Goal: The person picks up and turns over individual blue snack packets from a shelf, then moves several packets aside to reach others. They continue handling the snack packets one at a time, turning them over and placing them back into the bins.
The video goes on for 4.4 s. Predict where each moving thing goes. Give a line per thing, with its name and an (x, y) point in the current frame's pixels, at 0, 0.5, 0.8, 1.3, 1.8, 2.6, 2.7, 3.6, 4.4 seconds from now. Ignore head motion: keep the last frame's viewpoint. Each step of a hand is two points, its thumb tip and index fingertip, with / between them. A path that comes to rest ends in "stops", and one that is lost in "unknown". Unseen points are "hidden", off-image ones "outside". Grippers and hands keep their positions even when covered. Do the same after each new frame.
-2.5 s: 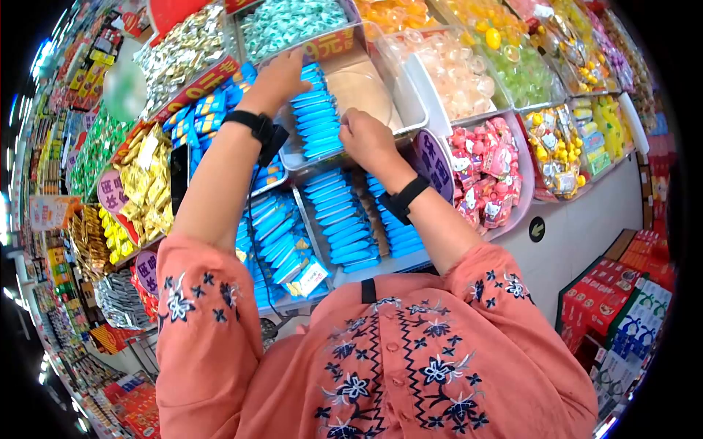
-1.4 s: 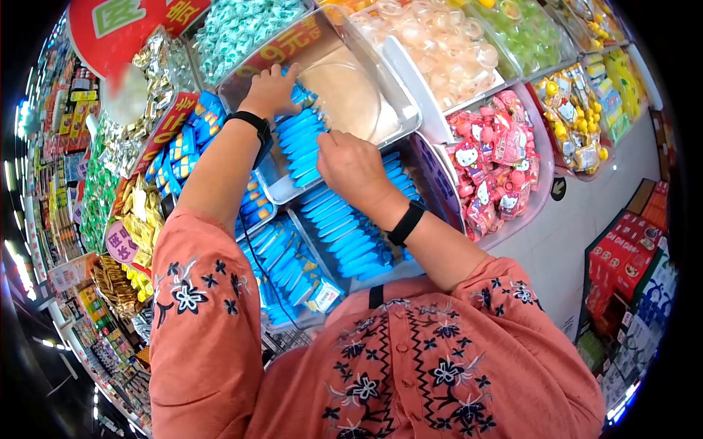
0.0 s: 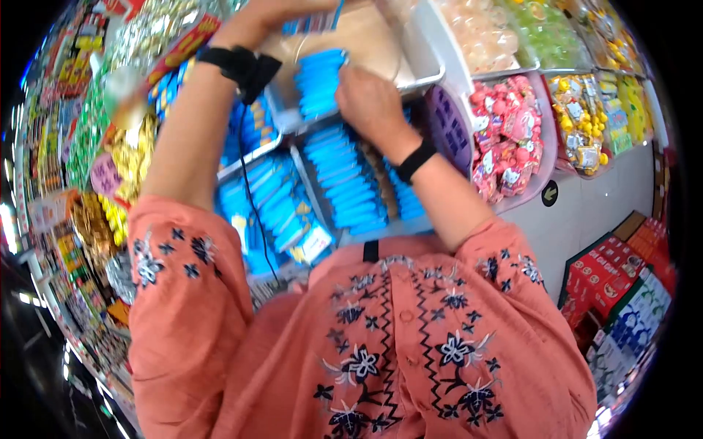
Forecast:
bunch of blue snack packets: (312, 20) (216, 208) (231, 213) (231, 206) (225, 203) stops
bunch of blue snack packets: (320, 77) (320, 77) (320, 77) (320, 77) (320, 77) (313, 78) (313, 77) (314, 75) (307, 43)
left hand: (324, 4)/outside (220, 238)/(194, 200) (232, 240)/(219, 214) (237, 226)/(223, 200) (285, 215)/(258, 187) (283, 188)/(262, 161) (284, 188)/(264, 161) (284, 192)/(267, 170) (285, 206)/(271, 186)
right hand: (345, 84)/(349, 83) (338, 85)/(345, 80) (338, 84)/(345, 79) (340, 86)/(348, 80) (330, 82)/(323, 52) (322, 85)/(320, 56) (321, 89)/(319, 57) (327, 88)/(311, 53) (296, 61)/(305, 40)

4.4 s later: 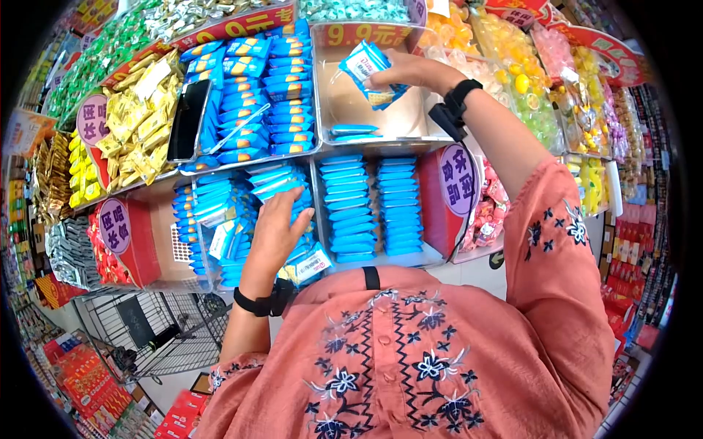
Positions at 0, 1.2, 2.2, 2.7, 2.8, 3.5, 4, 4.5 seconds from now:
bunch of blue snack packets: (372, 75) (223, 267) (224, 254) (226, 248) stops
blue and white cracker packet: (355, 128) (355, 128) (355, 128) (355, 128) (355, 128) (347, 124) (343, 122) (365, 105)
blue and white cracker packet: (356, 136) hidden hidden hidden hidden (347, 132) (343, 130) (369, 110)
left hand: (310, 214)/(300, 190) (227, 304)/(236, 292) (221, 295)/(230, 294) (227, 293)/(234, 295) (229, 292)/(236, 294) (240, 279)/(244, 280) (244, 284)/(249, 283) (248, 284)/(252, 282)
right hand: (371, 86)/(370, 72) (235, 298)/(206, 258) (240, 274)/(222, 248) (336, 116)/(345, 118) (342, 124)/(353, 130) (358, 131)/(360, 124) (353, 132)/(359, 128) (363, 110)/(364, 111)

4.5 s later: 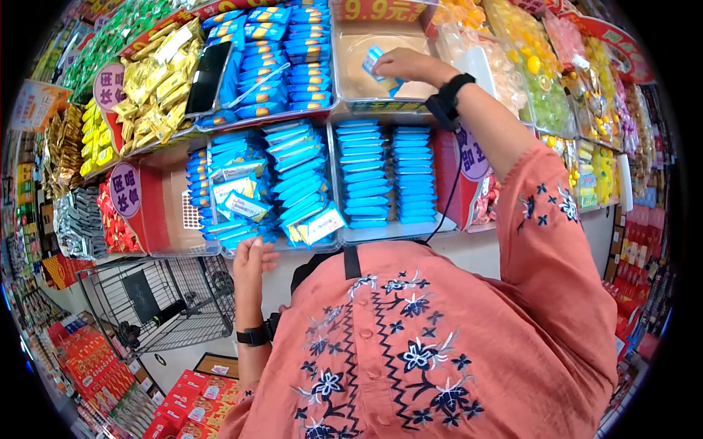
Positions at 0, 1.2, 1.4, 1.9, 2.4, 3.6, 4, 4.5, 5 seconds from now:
blue and white cracker packet: (381, 69) (234, 234) (232, 229) (228, 219) (243, 216) (393, 193) (435, 194) (463, 216) (470, 218)
blue and white cracker packet: (386, 74) (239, 211) (249, 198) (271, 195) (299, 192) (427, 204) (444, 175) (470, 193) (476, 192)
left hand: (258, 241)/(263, 241) (225, 236)/(231, 228) (226, 235)/(227, 223) (231, 230)/(227, 214) (239, 226)/(239, 215) (387, 208)/(373, 183) (433, 211)/(419, 190) (447, 230)/(442, 208) (458, 236)/(450, 210)
right hand: (379, 72)/(380, 75) (248, 218)/(236, 196) (260, 207)/(253, 185) (283, 201)/(279, 183) (314, 201)/(308, 182) (441, 192)/(419, 189) (465, 194)/(443, 192) (491, 211)/(467, 208) (493, 215)/(474, 206)

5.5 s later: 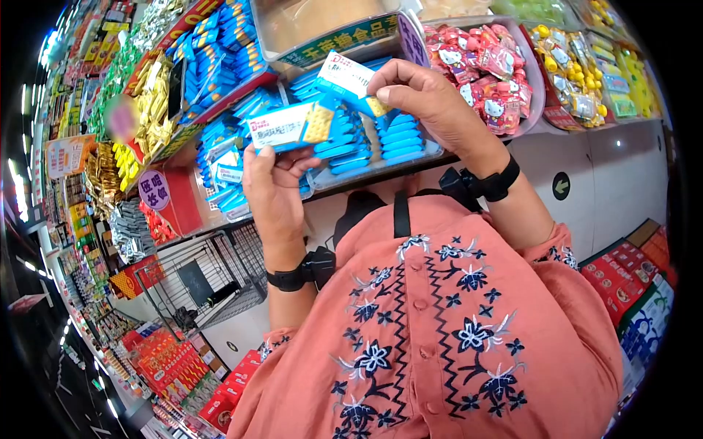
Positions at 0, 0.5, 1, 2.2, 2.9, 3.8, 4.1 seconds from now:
blue and white cracker packet: (291, 126) (299, 138) (296, 138) (293, 162) stops
blue and white cracker packet: (353, 85) (341, 86) (334, 88) (337, 97) (332, 103) (330, 115) (331, 115)
left hand: (266, 149)/(276, 131) (267, 152)/(276, 136) (263, 151)/(273, 134) (261, 134)/(286, 129) (263, 128)/(299, 123) (266, 143)/(280, 136) (265, 143)/(274, 135)
right hand: (382, 93)/(372, 94) (377, 100)/(364, 96) (370, 102)/(361, 100) (368, 99)/(343, 75) (362, 106)/(339, 83) (356, 120)/(337, 95) (357, 120)/(338, 98)

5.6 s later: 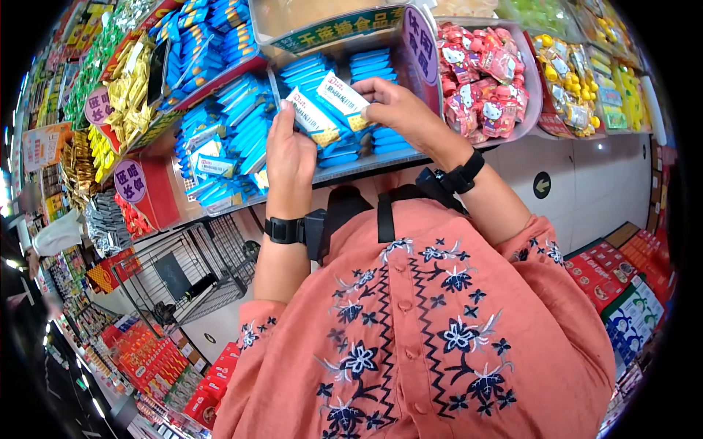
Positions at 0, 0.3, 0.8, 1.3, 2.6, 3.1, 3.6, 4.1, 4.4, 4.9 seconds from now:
blue and white cracker packet: (313, 116) (314, 119) (324, 120) (325, 156) (330, 156) hidden hidden hidden hidden hidden
blue and white cracker packet: (345, 101) (337, 106) (335, 107) (324, 149) (325, 147) hidden hidden hidden hidden hidden
blue and white cracker packet: hidden hidden hidden hidden (278, 165) (279, 158) (339, 119) (359, 133) (356, 137) (346, 146)
left hand: (282, 103)/(297, 95) (284, 108)/(295, 100) (278, 119)/(281, 113) (276, 159)/(279, 152) (279, 183)/(265, 173) (275, 177)/(264, 171) (333, 154)/(324, 141) (333, 172)/(332, 166) (336, 165)/(333, 159) (331, 163)/(331, 154)
right hand: (364, 112)/(349, 93) (353, 117)/(340, 100) (338, 130)/(332, 108) (339, 161)/(327, 148) (356, 138)/(355, 128) (331, 145)/(332, 139) (332, 118)/(332, 115) (359, 142)/(355, 125) (358, 146)/(354, 126) (364, 149)/(358, 138)

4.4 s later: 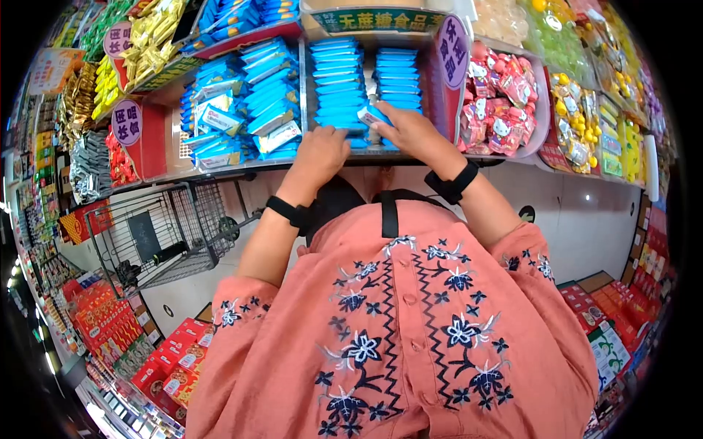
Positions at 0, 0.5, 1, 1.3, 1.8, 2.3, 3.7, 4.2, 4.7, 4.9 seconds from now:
blue and white cracker packet: (375, 119) (360, 127) (350, 129) (352, 132) (352, 133) (348, 132) (340, 130) stops
left hand: (346, 143)/(344, 137) (342, 140)/(343, 131) (347, 138)/(340, 123) (342, 139)/(336, 130) (339, 135)/(336, 129) (336, 131)/(336, 124) (263, 120)/(261, 113) (261, 135)/(262, 130) (262, 137)/(264, 131) (265, 138)/(268, 132)
right hand: (375, 126)/(375, 108) (377, 134)/(373, 122) (360, 139)/(358, 122) (370, 139)/(378, 123) (367, 138)/(375, 123) (360, 136)/(365, 123) (393, 109)/(392, 98) (363, 138)/(367, 129) stops

